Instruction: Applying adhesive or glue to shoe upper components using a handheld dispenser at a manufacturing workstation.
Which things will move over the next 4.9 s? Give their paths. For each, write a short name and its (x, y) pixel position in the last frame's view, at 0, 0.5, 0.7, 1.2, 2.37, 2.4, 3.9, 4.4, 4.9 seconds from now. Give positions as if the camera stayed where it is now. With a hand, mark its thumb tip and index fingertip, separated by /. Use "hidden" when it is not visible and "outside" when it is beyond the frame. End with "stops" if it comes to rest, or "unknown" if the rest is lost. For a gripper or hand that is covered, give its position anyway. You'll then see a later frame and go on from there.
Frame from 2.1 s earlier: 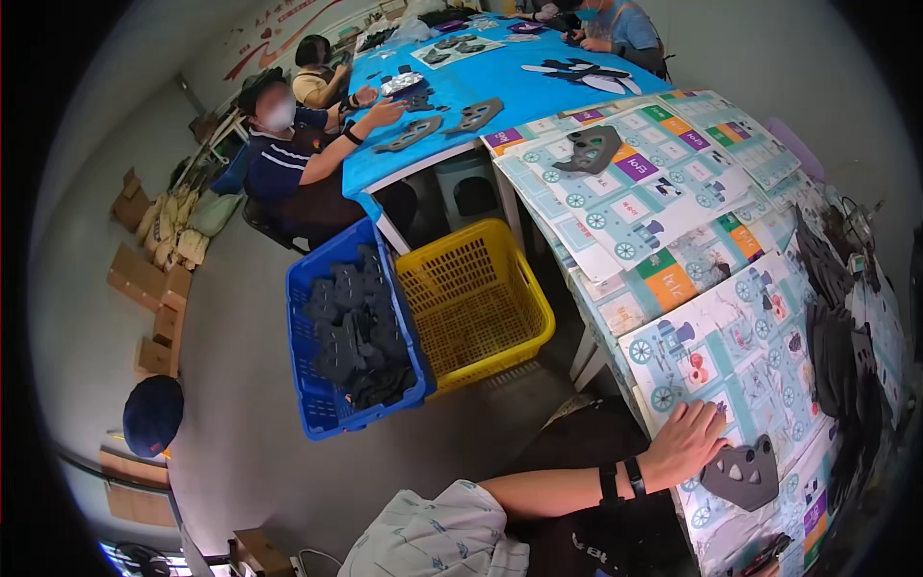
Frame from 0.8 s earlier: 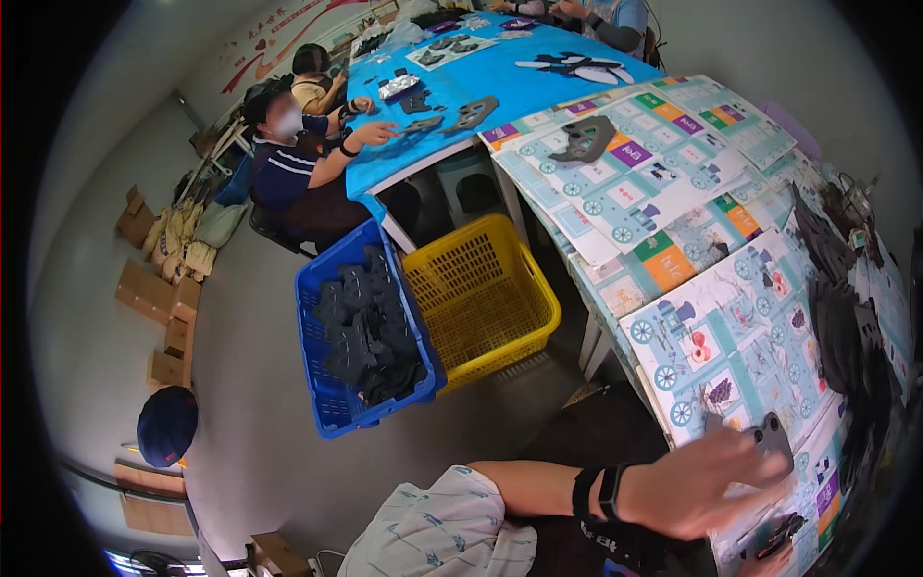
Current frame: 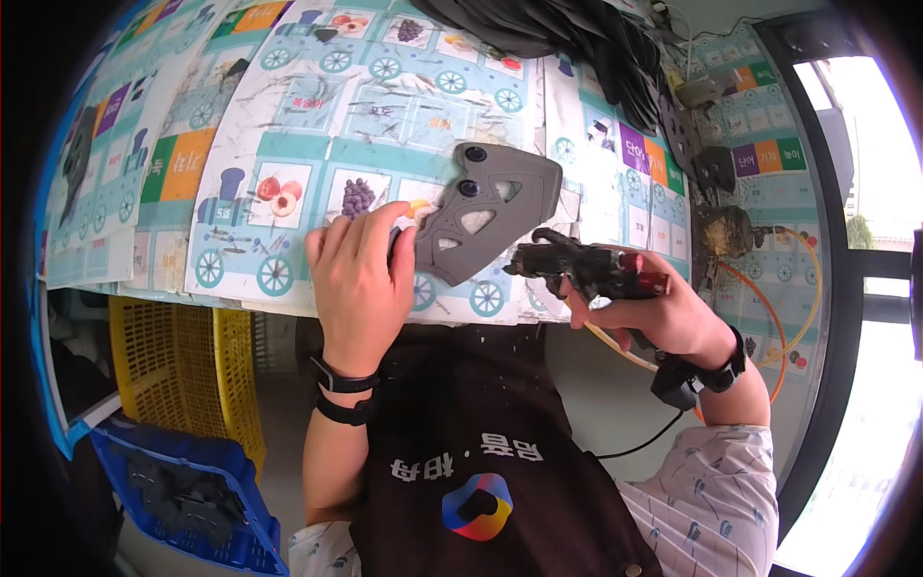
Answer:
black and red glue spray gun: (584, 268) (539, 267) (534, 264) (553, 259) (605, 212) (607, 210) (575, 222) (554, 237) (555, 251)
right hand: (598, 316)/(567, 284) (543, 313)/(524, 282) (536, 312)/(518, 273) (553, 305)/(537, 278) (600, 256)/(594, 243) (601, 254)/(595, 241) (573, 269)/(562, 249) (551, 286)/(540, 263) (550, 305)/(533, 257)

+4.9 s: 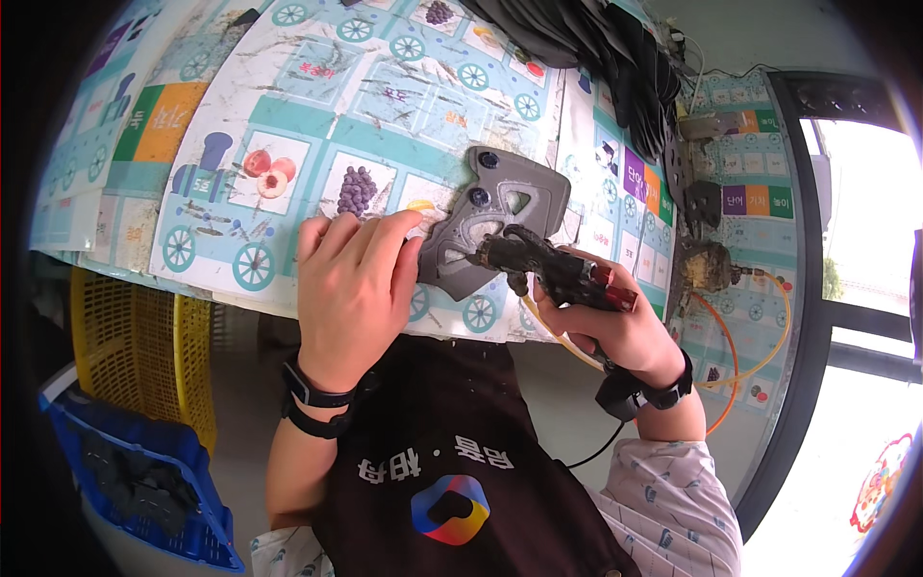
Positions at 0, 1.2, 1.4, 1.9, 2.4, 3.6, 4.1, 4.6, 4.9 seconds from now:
black and red glue spray gun: (560, 270) (632, 286) stops
left hand: (411, 241)/(415, 219) (530, 211)/(524, 154) (539, 208)/(535, 148) (548, 199)/(546, 140) (554, 198)/(552, 138) (556, 188)/(551, 132) (559, 183)/(554, 129) (564, 177)/(557, 127) (567, 172)/(561, 125)
right hand: (548, 323)/(532, 271) (593, 288)/(612, 276) (578, 291)/(597, 284) (579, 274)/(575, 288) stops

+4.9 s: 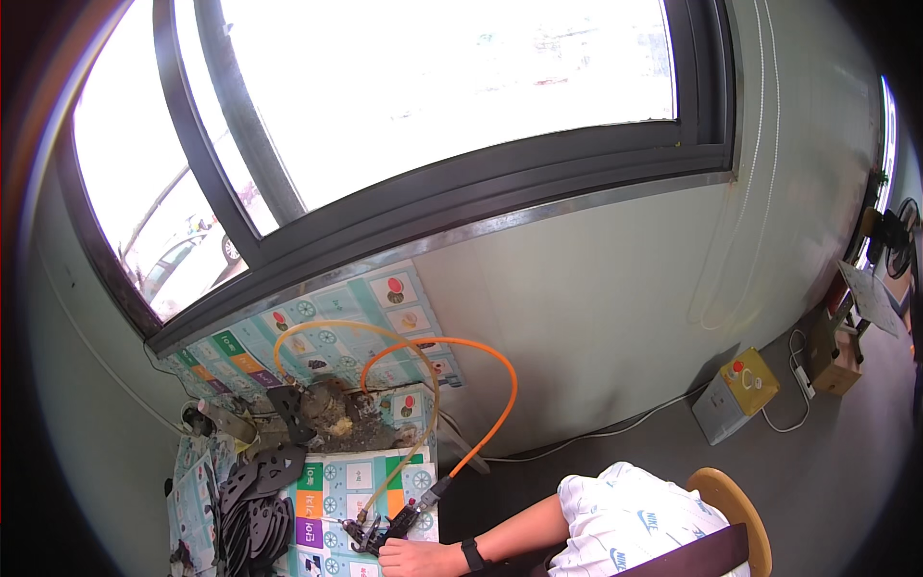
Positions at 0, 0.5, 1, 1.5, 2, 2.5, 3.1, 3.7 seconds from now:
right hand: outside outside outside outside/(399, 575) outside/(400, 575) (412, 551)/(413, 547) outside/(345, 574) (126, 398)/(147, 456)

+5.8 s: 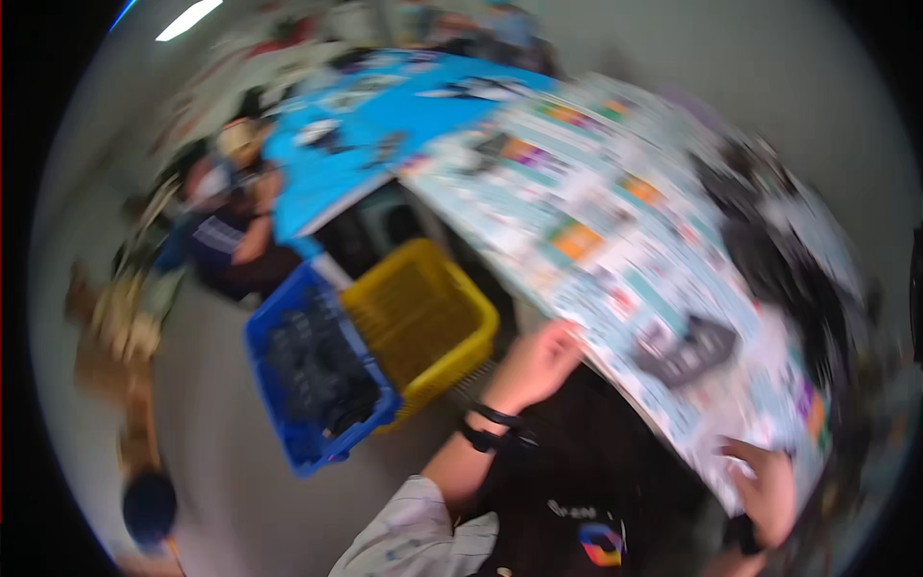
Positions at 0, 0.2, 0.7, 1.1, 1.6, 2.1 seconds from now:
gray shoe upper panel with cutouts and two studs: (692, 352) (692, 352) (723, 343) (580, 140) (470, 149) (359, 137)
left hand: (605, 340)/(606, 326) (632, 325)/(632, 310) (678, 336)/(684, 326) (530, 177)/(532, 167) (429, 189)/(429, 179) (357, 148)/(359, 152)
right hand: (784, 503)/(790, 486) (757, 483)/(766, 474) (770, 516)/(779, 509) (773, 503)/(783, 502) (770, 495)/(785, 497) (764, 515)/(775, 515)

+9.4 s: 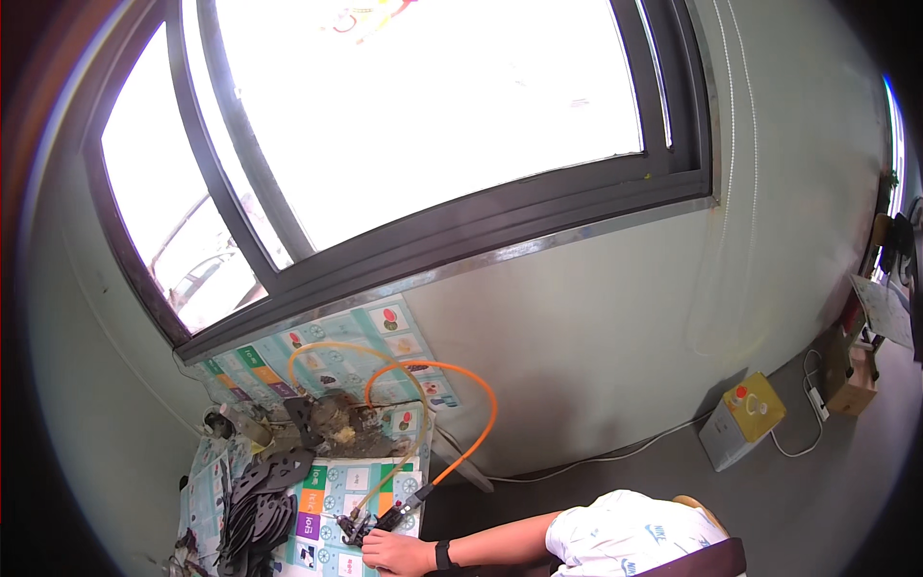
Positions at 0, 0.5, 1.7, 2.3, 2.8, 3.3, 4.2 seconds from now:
right hand: (383, 576)/(381, 566) (385, 575)/(384, 566) outside/(384, 568) outside outside outside outside

